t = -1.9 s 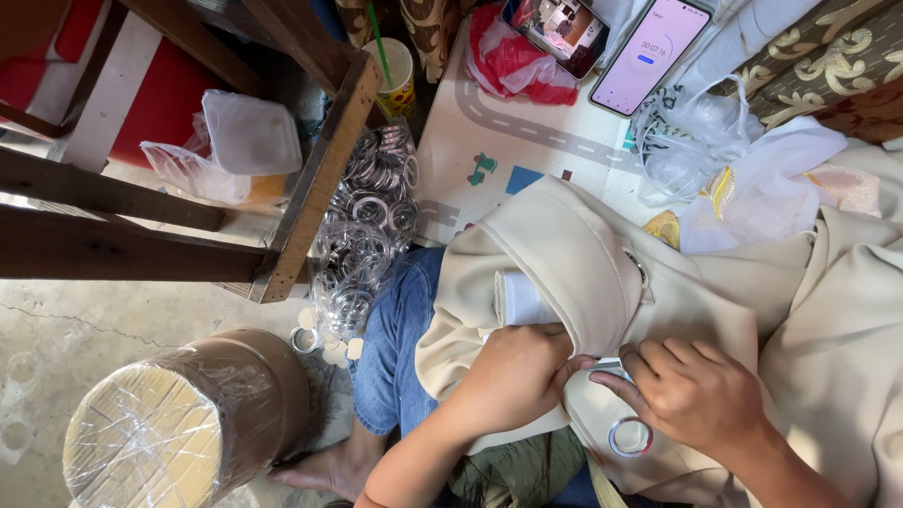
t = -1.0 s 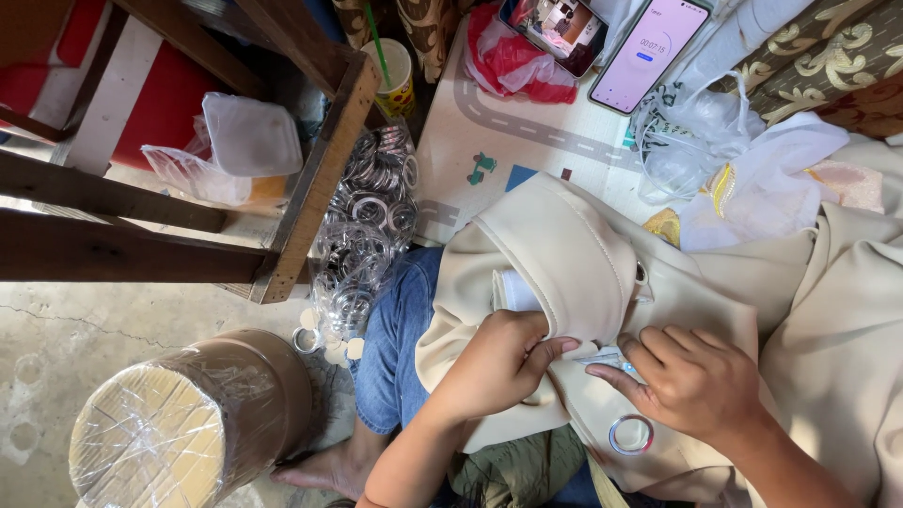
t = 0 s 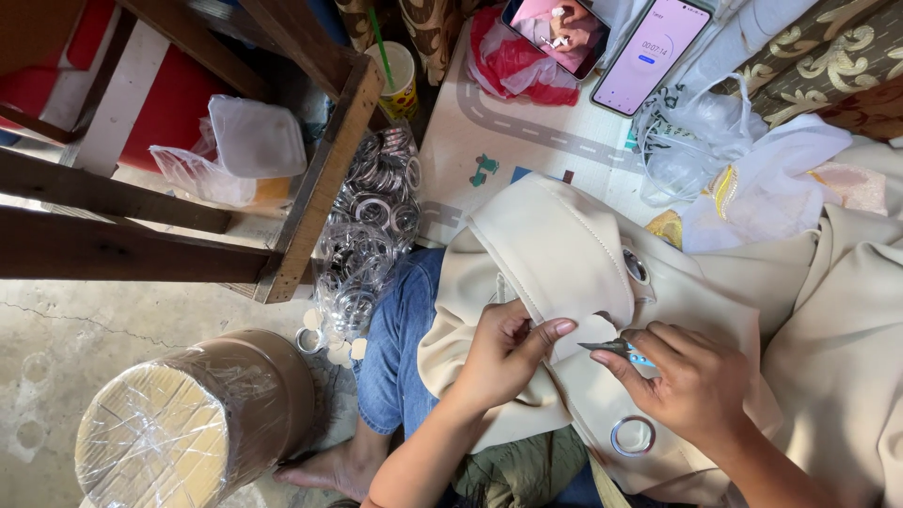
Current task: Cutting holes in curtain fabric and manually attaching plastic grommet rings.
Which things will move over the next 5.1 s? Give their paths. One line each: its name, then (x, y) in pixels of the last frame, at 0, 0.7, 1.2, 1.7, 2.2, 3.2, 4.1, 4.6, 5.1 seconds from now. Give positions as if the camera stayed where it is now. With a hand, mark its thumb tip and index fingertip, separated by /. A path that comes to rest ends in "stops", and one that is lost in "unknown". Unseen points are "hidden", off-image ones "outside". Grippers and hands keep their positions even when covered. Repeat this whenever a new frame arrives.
blue-handled thread snips: (625, 350) (629, 350) (632, 351) (629, 349) (620, 355) (618, 392) (662, 365) (643, 361) (659, 362)
left hand: (565, 326)/(565, 332) (564, 325)/(569, 324) (572, 327)/(575, 327) (571, 329)/(573, 316) (566, 326)/(565, 313) (547, 333)/(544, 298) (591, 374)/(628, 316) (590, 374)/(620, 309) (594, 382)/(630, 316)
right hand: (604, 345)/(633, 346) (604, 349)/(627, 339) (602, 347)/(625, 351) (599, 341)/(611, 341) (601, 357)/(606, 362) (609, 406)/(591, 393) (678, 367)/(645, 384) (652, 366)/(640, 382) (646, 364)/(639, 382)

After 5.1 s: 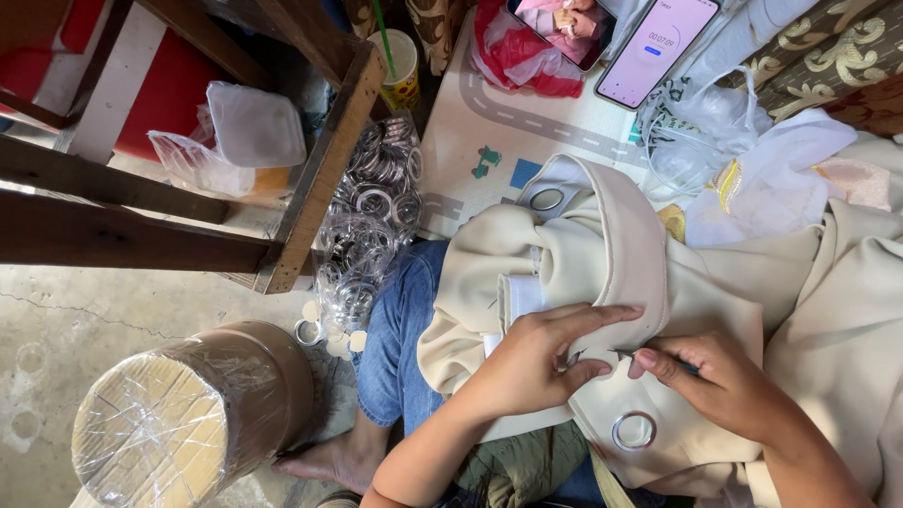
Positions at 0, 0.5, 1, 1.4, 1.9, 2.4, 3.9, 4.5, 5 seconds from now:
beige curtain fabric: (635, 285) (635, 286) (638, 283) (637, 283) (637, 286) (635, 283) (587, 290) (592, 289) (598, 286)
blue-handled thread snips: (660, 358) (668, 354) (665, 350) (659, 341) (659, 350) (654, 347) (601, 338) (611, 335) (619, 333)
left hand: (596, 378)/(635, 312) (599, 378)/(640, 310) (599, 378)/(636, 306) (594, 372)/(635, 300) (591, 376)/(647, 311) (590, 383)/(640, 307) (511, 372)/(525, 346) (328, 358)/(305, 334) (361, 282)/(369, 266)
right hand: (647, 360)/(639, 378) (644, 365)/(642, 359) (638, 360)/(634, 360) (636, 348)/(639, 369) (643, 364)/(643, 356) (645, 366)/(659, 358) (546, 359)/(561, 363) (560, 353)/(595, 368) (567, 354)/(593, 366)

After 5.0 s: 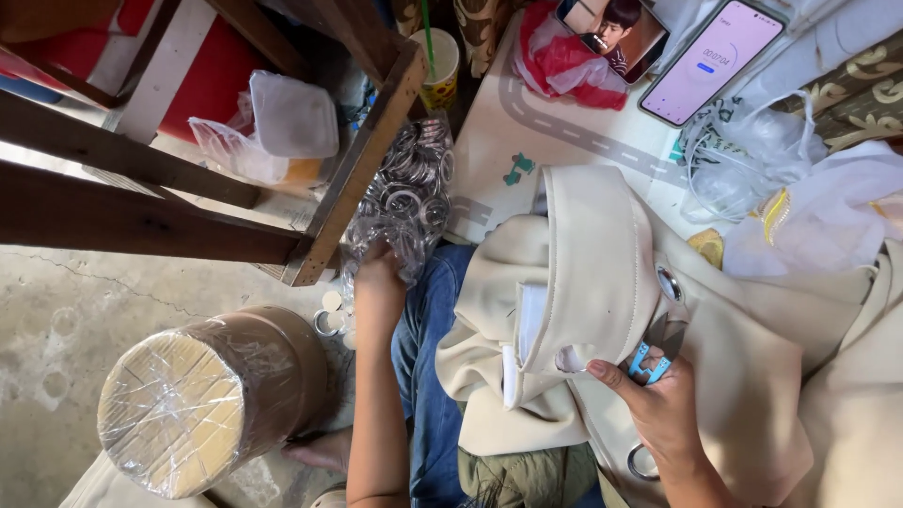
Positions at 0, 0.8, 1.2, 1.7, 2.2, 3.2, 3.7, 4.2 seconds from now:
silver grommet ring: hidden (396, 296) (580, 359) (581, 351) (588, 359) (591, 353) (591, 346) (590, 329)
left hand: (391, 280)/(400, 264) (388, 306)/(383, 307) (569, 356)/(561, 350) (575, 345)/(547, 344) (575, 350)/(552, 302) (583, 370)/(581, 363) (584, 361)/(580, 348) (591, 356)/(586, 325)
right hand: (597, 370)/(624, 386) (596, 368)/(612, 379) (603, 366)/(606, 359) (607, 362)/(613, 353) (615, 356)/(641, 384) (615, 357)/(618, 367) (609, 363)/(609, 370) (606, 341)/(624, 340)

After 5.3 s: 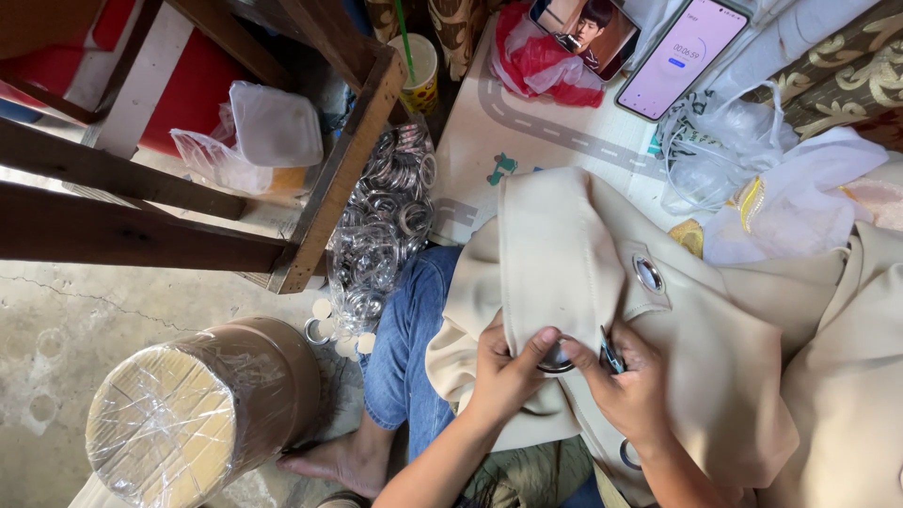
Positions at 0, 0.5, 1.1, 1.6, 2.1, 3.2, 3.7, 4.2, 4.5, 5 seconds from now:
beige curtain fabric: (621, 299) (618, 296) (618, 302) (624, 305) (575, 313) (625, 286) (620, 289) stops
blue-handled thread snips: (611, 353) (640, 402) (665, 390) (688, 447) (628, 348) (589, 386) (591, 374) (588, 368) stops
silver grommet ring: (556, 354) (546, 325) (599, 380) (605, 425) hidden hidden hidden hidden hidden hidden
left hand: (551, 333)/(550, 329) (513, 306)/(532, 308) (552, 337)/(556, 330) (475, 221)/(467, 187) (462, 363)/(475, 350) (557, 332)/(553, 333) (552, 335)/(544, 329) (554, 341)/(549, 333) (550, 339)/(543, 338) (552, 345)/(554, 335)
right hand: (569, 351)/(577, 332) (585, 368)/(610, 357) (614, 377)/(642, 356) (622, 424)/(650, 423) (583, 336)/(608, 312) (601, 361)/(565, 380) (603, 353)/(567, 379) (593, 362)/(570, 376) (607, 347)/(579, 388) (593, 364)/(575, 384)

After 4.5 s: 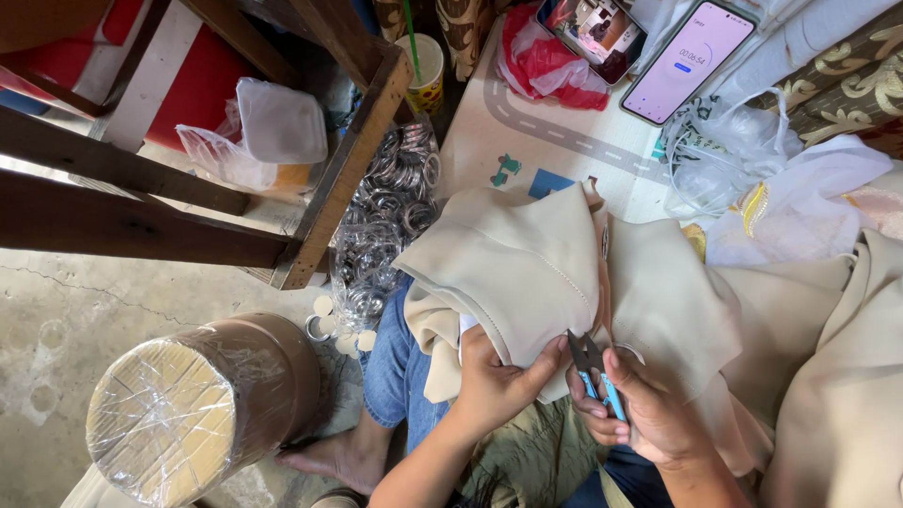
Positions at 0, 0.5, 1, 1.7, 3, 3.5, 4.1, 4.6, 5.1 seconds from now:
blue-handled thread snips: (593, 375) (591, 372) (590, 381) (594, 375) (603, 369) (615, 364) (632, 367) (623, 367) (608, 363)
left hand: (554, 344)/(547, 342) (556, 350)/(558, 340) (551, 354)/(554, 351) (558, 361)/(549, 356) (556, 357)/(548, 367) (564, 353)/(546, 370) (569, 350)/(540, 386) (582, 358)/(544, 383) (580, 387)/(537, 381)
right hand: (611, 353)/(581, 394) (595, 370)/(577, 389) (589, 374)/(573, 392) (587, 368)/(588, 399) (612, 367)/(588, 391) (603, 364)/(610, 391) (613, 378)/(617, 371) (609, 376)/(628, 361) (606, 366)/(636, 342)

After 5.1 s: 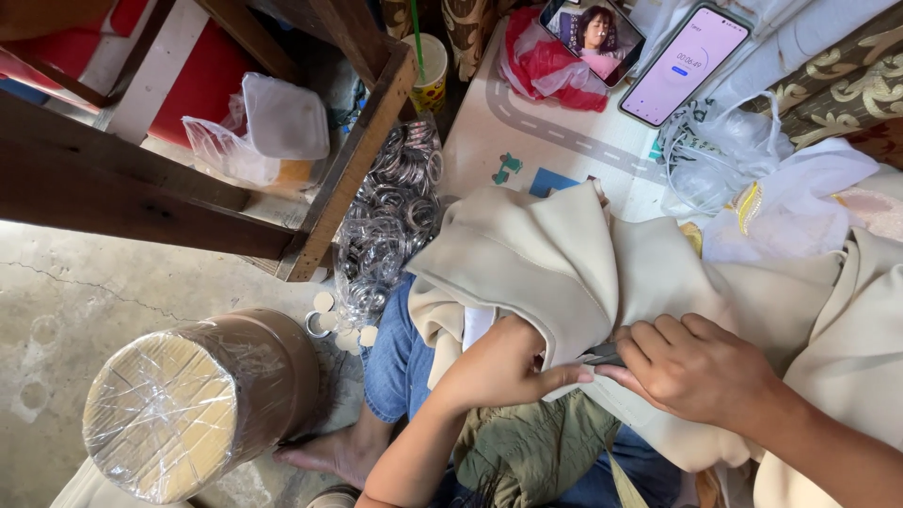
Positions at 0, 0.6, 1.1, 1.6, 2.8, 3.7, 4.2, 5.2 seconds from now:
blue-handled thread snips: (607, 354) (597, 348) (626, 331) (608, 335) (616, 338) (618, 358) (622, 361) (640, 359)
left hand: (581, 376)/(537, 371) (547, 369)/(546, 363) (541, 336)/(529, 348) (543, 335)/(536, 351) (534, 331)/(533, 349) (540, 339)/(550, 332) (557, 343)/(565, 333) (582, 342)/(579, 320)
right hand: (605, 357)/(635, 333) (595, 346)/(637, 342) (615, 333)/(646, 308) (603, 338)/(632, 307) (599, 347)/(626, 320) (595, 358)/(627, 362) (603, 366)/(621, 363) (618, 358)/(657, 363)

